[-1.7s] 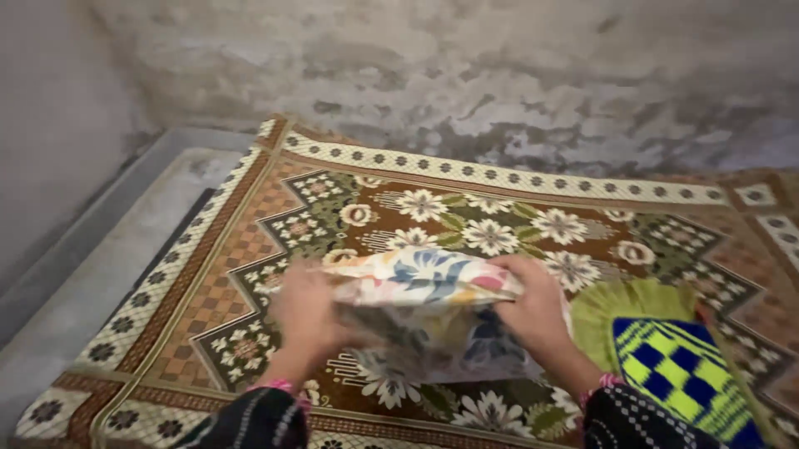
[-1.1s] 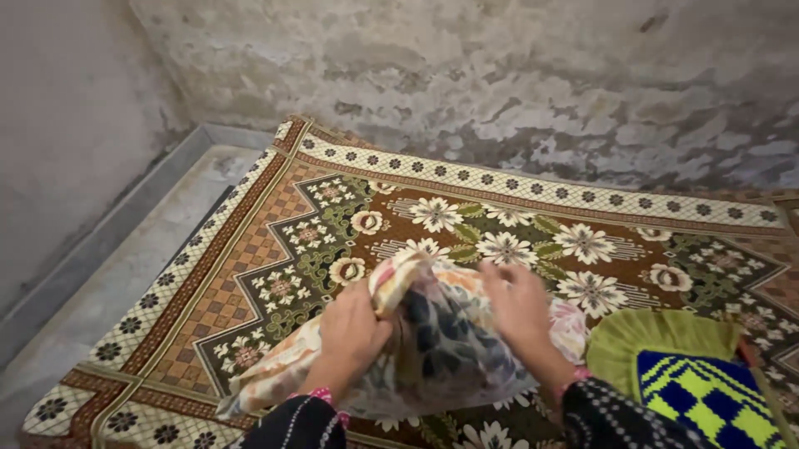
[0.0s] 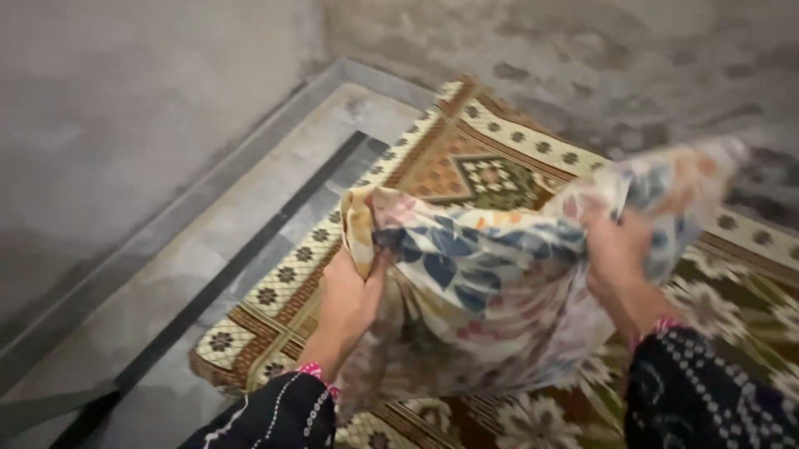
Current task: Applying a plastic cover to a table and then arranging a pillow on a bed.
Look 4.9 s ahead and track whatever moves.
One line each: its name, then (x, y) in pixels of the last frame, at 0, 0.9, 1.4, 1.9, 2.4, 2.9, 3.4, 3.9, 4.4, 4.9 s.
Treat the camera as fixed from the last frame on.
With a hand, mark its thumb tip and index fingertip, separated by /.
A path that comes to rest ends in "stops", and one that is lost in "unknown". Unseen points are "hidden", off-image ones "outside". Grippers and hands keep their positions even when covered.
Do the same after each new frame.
white pillow with colorful leaf print: (499, 287) (400, 227) stops
left hand: (387, 253)/(371, 244) (319, 247)/(300, 245) (343, 317)/(342, 306) (269, 333)/(278, 312) (71, 288)/(99, 270) (53, 202)/(79, 195) (68, 121)/(90, 120) (78, 37)/(96, 37) (110, 17)/(130, 20) outside
right hand: (584, 216)/(593, 205) (452, 246)/(448, 235) (567, 319)/(556, 299) (555, 343)/(546, 318) (335, 325)/(342, 299) (286, 208)/(295, 193) (291, 147)/(299, 138) (232, 129)/(251, 123) (217, 100)/(238, 95) (332, 70)/(350, 73)

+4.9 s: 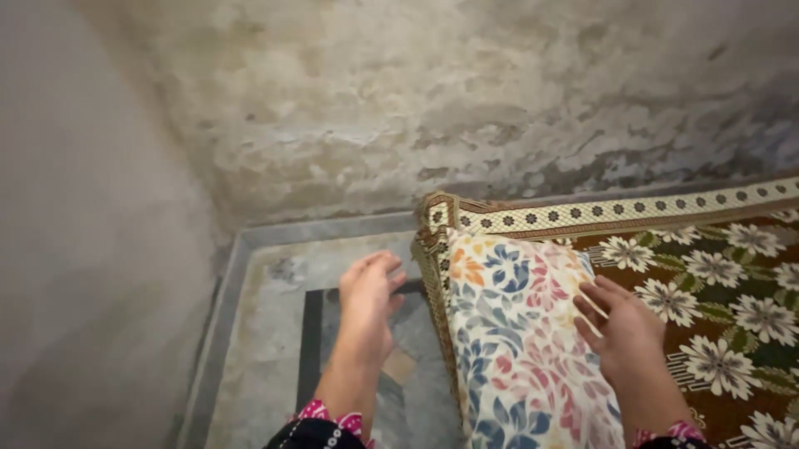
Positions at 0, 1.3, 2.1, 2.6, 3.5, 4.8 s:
brown floral bedspread: (718, 312) (718, 312) (718, 312) (718, 312) (661, 386) (653, 384)
left hand: (389, 261)/(390, 253) (542, 241)/(540, 247) (518, 247)/(495, 248) (532, 249)/(526, 236) (448, 350)/(422, 345) (418, 366)/(416, 370)
right hand: (600, 294)/(595, 283) (637, 439)/outside outside outside outside outside

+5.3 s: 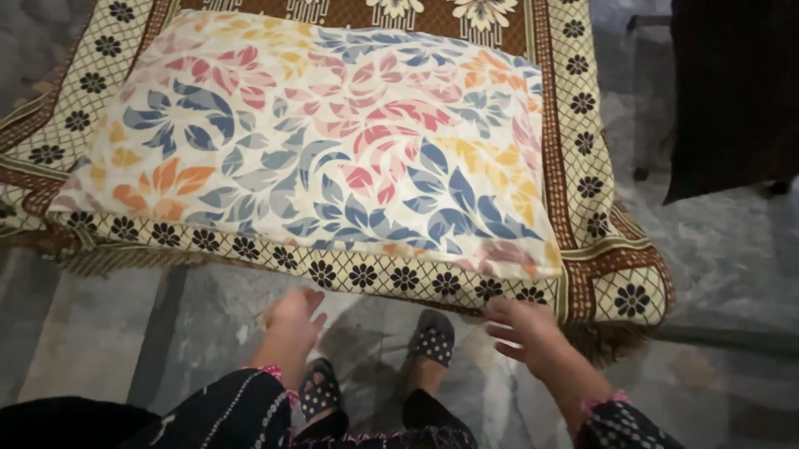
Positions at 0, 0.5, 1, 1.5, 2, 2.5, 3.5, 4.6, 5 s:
brown floral bedspread: (431, 17) (431, 17) (431, 17) (371, 4) (363, 14) outside (347, 5) (337, 2) (350, 5)
left hand: (307, 294)/(304, 289) (254, 275)/(258, 273) (152, 274)/(166, 269) (84, 214)/(93, 215) (96, 233)/(93, 235) (82, 238)/(61, 253) outside outside outside
right hand: (496, 305)/(495, 310) (399, 267)/(398, 271) (266, 258)/(272, 273) (312, 250)/(308, 247) (275, 262)/(277, 259) (267, 272)/(266, 269) (189, 239)/(186, 240) (154, 241)/(157, 241) (238, 248)/(235, 246)

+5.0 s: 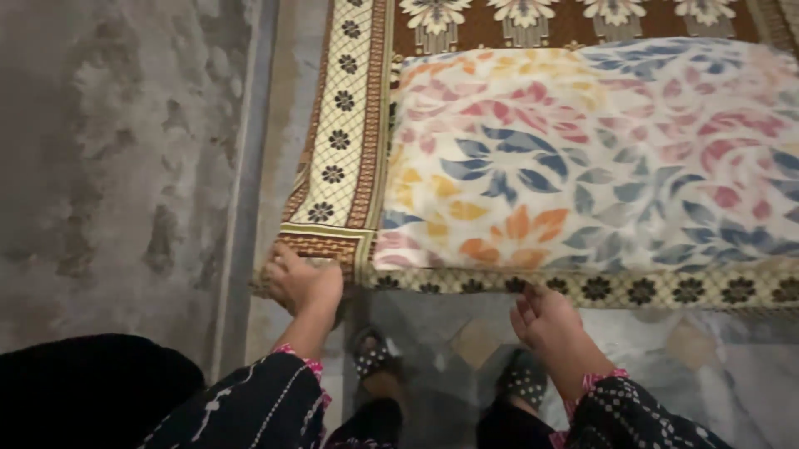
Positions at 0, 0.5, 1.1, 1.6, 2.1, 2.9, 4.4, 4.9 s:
brown floral bedspread: (574, 22) (563, 9) stops
left hand: (334, 260)/(274, 243) (443, 244)/(390, 255) (414, 267)/(406, 260) (590, 228)/(577, 199) (666, 228)/(655, 179) outside outside outside
right hand: (544, 284)/(535, 282) (724, 246)/(699, 258) (748, 279)/(735, 282) outside outside outside outside outside

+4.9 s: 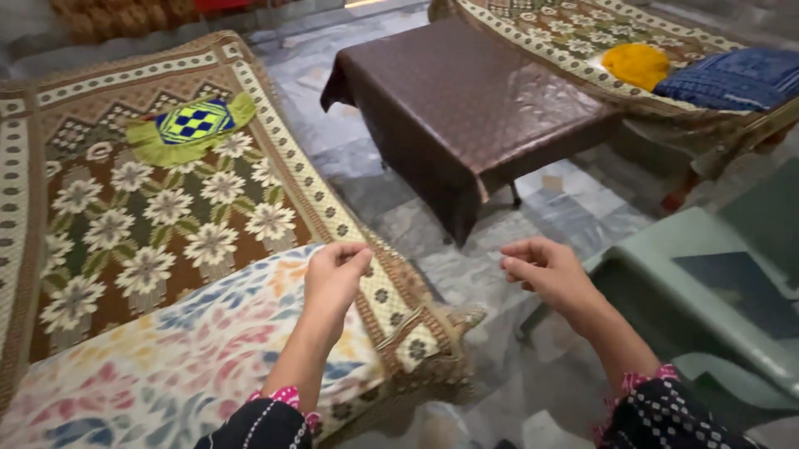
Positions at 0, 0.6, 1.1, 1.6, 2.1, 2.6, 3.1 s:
left hand: (367, 252)/(366, 249) (540, 160)/(533, 160) (570, 84)/(571, 87) (568, 48)/(569, 53) (619, 39)/(619, 43) (692, 9)/(690, 13) outside
right hand: (508, 262)/(503, 254) (665, 195)/(655, 191) (668, 118)/(661, 119) (661, 82)/(658, 85) (706, 62)/(702, 67) (767, 45)/(762, 50) (789, 33)/(785, 37)

